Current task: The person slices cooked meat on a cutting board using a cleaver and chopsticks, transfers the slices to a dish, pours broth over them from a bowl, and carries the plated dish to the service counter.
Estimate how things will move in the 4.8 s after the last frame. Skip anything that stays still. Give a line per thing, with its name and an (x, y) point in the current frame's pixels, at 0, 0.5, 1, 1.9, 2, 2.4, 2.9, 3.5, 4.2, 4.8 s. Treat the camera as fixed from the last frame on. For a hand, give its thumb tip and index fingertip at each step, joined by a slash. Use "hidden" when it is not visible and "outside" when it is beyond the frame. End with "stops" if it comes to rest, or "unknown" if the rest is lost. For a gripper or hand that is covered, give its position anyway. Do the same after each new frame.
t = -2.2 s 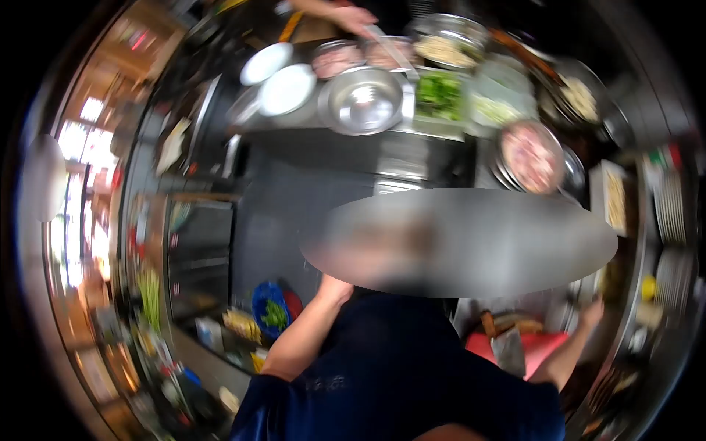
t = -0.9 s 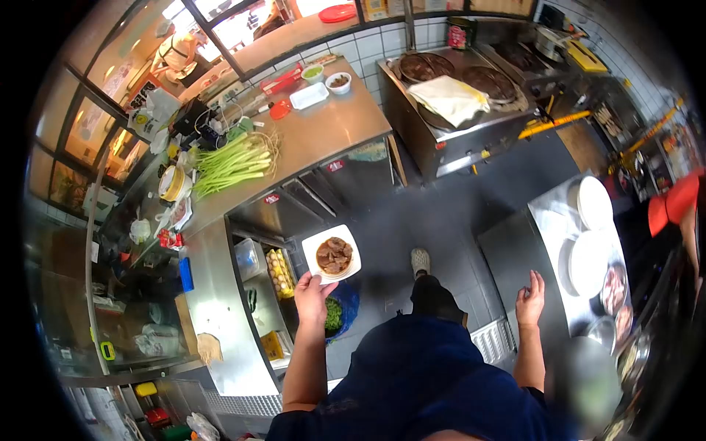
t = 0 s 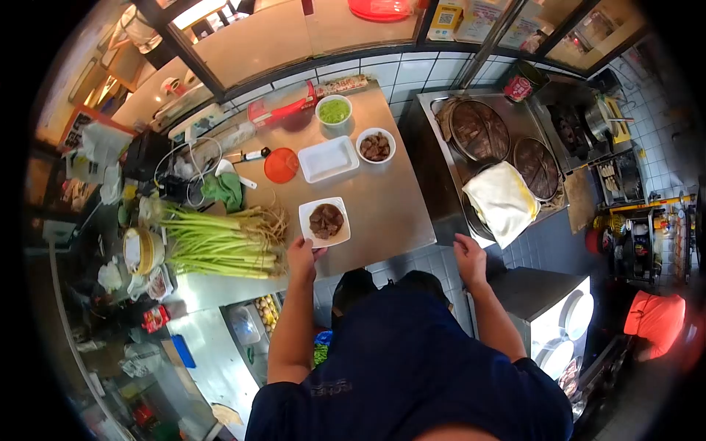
round white tub of meat: (375, 146) (375, 146) (375, 146) (375, 146) (375, 146) (375, 146) (375, 146) (375, 146) (381, 142) (413, 43)
stack of round orange lids: (281, 165) (281, 165) (281, 165) (280, 162) (281, 163) (265, 172) (362, 140) (413, 188) (407, 177) (439, 83)
sliding glass pane with red handle: hidden outside outside outside outside outside outside outside outside (336, 0)
left hand: (311, 242)/(314, 235) (293, 227)/(284, 220) (352, 89)/(352, 75) (286, 168)/(276, 147) (290, 173)/(282, 145) (275, 180)/(261, 149) (366, 157)/(363, 114) (388, 43)/(394, 29) (412, 5)/outside (338, 10)/outside
right hand: (459, 244)/(458, 234) (399, 157)/(398, 160) (393, 156)/(395, 157) (395, 144)/(394, 145) (399, 143)/(398, 143) (410, 140)/(410, 139) (392, 141)/(388, 131) (398, 154)/(402, 158) (396, 148)/(399, 152) (426, 55)/(429, 64)

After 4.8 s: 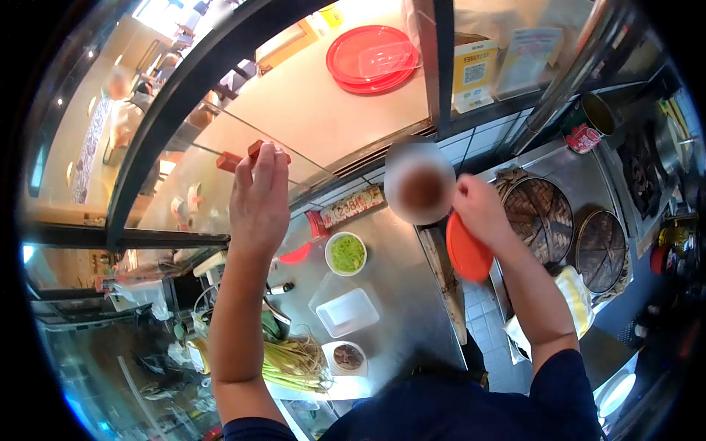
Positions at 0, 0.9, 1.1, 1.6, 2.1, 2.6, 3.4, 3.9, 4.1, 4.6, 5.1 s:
round white tub of meat: (420, 185) (285, 122) stops
round white tub of green vegetables: (346, 254) (347, 253) (347, 253) (367, 239) (368, 130) (344, 107) (326, 107) stops
stack of round orange lids: (469, 246) (402, 162) (422, 257) (417, 273) (414, 167) (374, 136) (359, 65) (361, 70) stops
left hand: (276, 181)/(281, 152) (327, 259)/(329, 248) (331, 262)/(334, 247) (349, 244)/(353, 233) (314, 189)/(310, 176) (261, 191)/(242, 175) (269, 185)/(241, 163) (278, 192)/(262, 172) (365, 229)/(368, 215) (415, 234)/(423, 206) (411, 233)/(420, 206)
right hand: (447, 191)/(456, 198) (354, 128)/(364, 136) (380, 222)/(389, 225) (387, 233)/(393, 235) (392, 124)/(399, 130) (361, 101)/(366, 105) (371, 34)/(394, 45) (375, 144)/(385, 118) (400, 213)/(414, 189) (407, 242)/(417, 218) (412, 249)/(421, 223)

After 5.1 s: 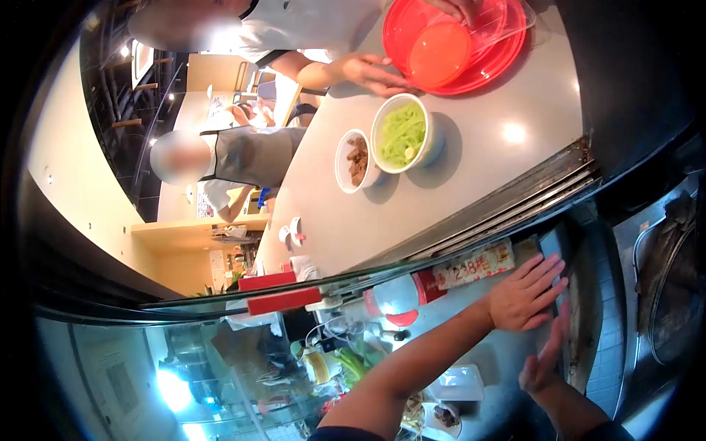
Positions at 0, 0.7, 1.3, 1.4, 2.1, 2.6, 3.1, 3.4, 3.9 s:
right hand: (533, 360)/(558, 314) (499, 391)/(495, 367) (425, 394)/(417, 328) (407, 408)/(392, 360) outside/(363, 434) outside/(368, 426) (384, 382)/(373, 333) (375, 429)/(378, 404) (380, 436)/(372, 410)

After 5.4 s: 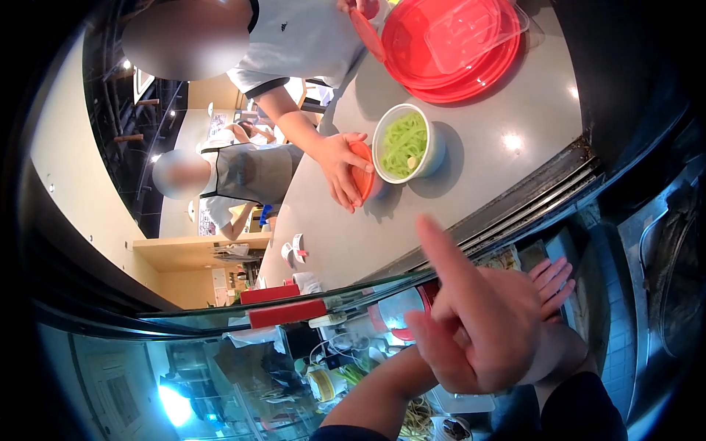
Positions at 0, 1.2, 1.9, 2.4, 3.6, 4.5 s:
right hand: (399, 331)/(406, 252) (411, 438)/(397, 436) (410, 439)/(402, 427) (576, 369)/(562, 269) unknown

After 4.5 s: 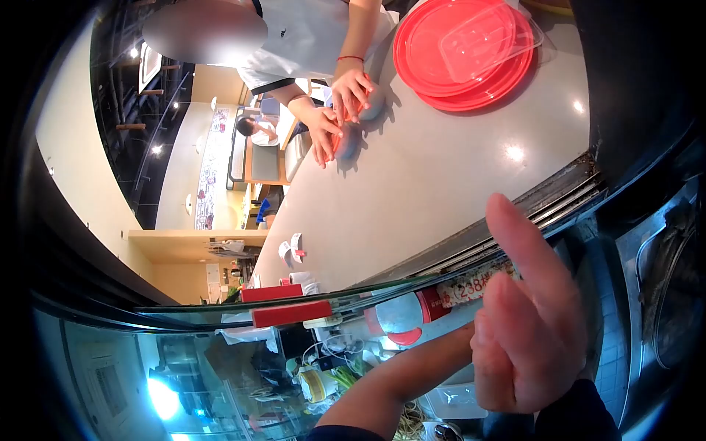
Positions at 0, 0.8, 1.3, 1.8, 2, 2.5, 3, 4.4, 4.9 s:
left hand: (552, 325)/(569, 290) (552, 327)/(570, 291) (554, 326)/(571, 291) (553, 325)/(570, 291) (553, 325)/(568, 289) (553, 325)/(570, 290) (554, 314)/(568, 286) (546, 295)/(561, 284) (548, 297)/(562, 287)
right hand: (434, 337)/(460, 234) (415, 381)/(413, 365) (399, 378)/(368, 359) (426, 371)/(415, 352) (441, 358)/(524, 252) (405, 425)/(403, 412) (424, 294)/(407, 259) (387, 136)/(359, 106) (382, 131)/(352, 103)

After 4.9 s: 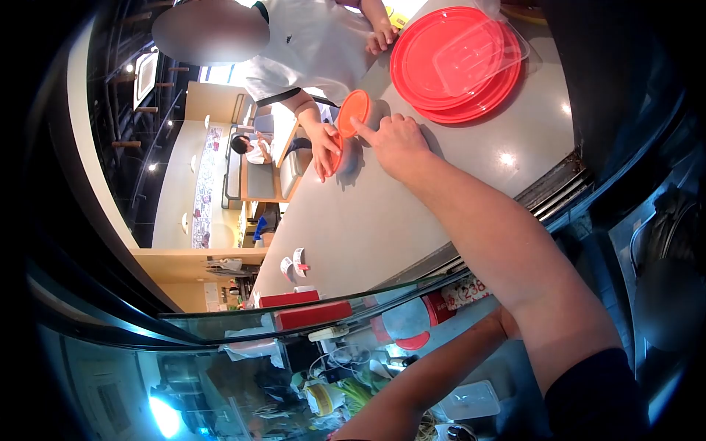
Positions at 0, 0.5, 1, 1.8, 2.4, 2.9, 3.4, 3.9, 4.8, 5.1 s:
left hand: (548, 291)/(560, 281) (550, 292)/(563, 282) (551, 292)/(563, 282) (553, 282)/(563, 280) (553, 276)/(562, 274) (557, 309)/(566, 286) (546, 302)/(560, 282) (557, 301)/(565, 282) (548, 281)/(563, 271) (553, 295)/(567, 283)
right hand: (383, 145)/(354, 119) (369, 133)/(347, 87) (386, 149)/(366, 127) (373, 147)/(354, 110) (373, 155)/(357, 116) (373, 146)/(355, 116) (385, 147)/(369, 115) (385, 145)/(371, 113) (388, 145)/(374, 110) (385, 152)/(367, 121)

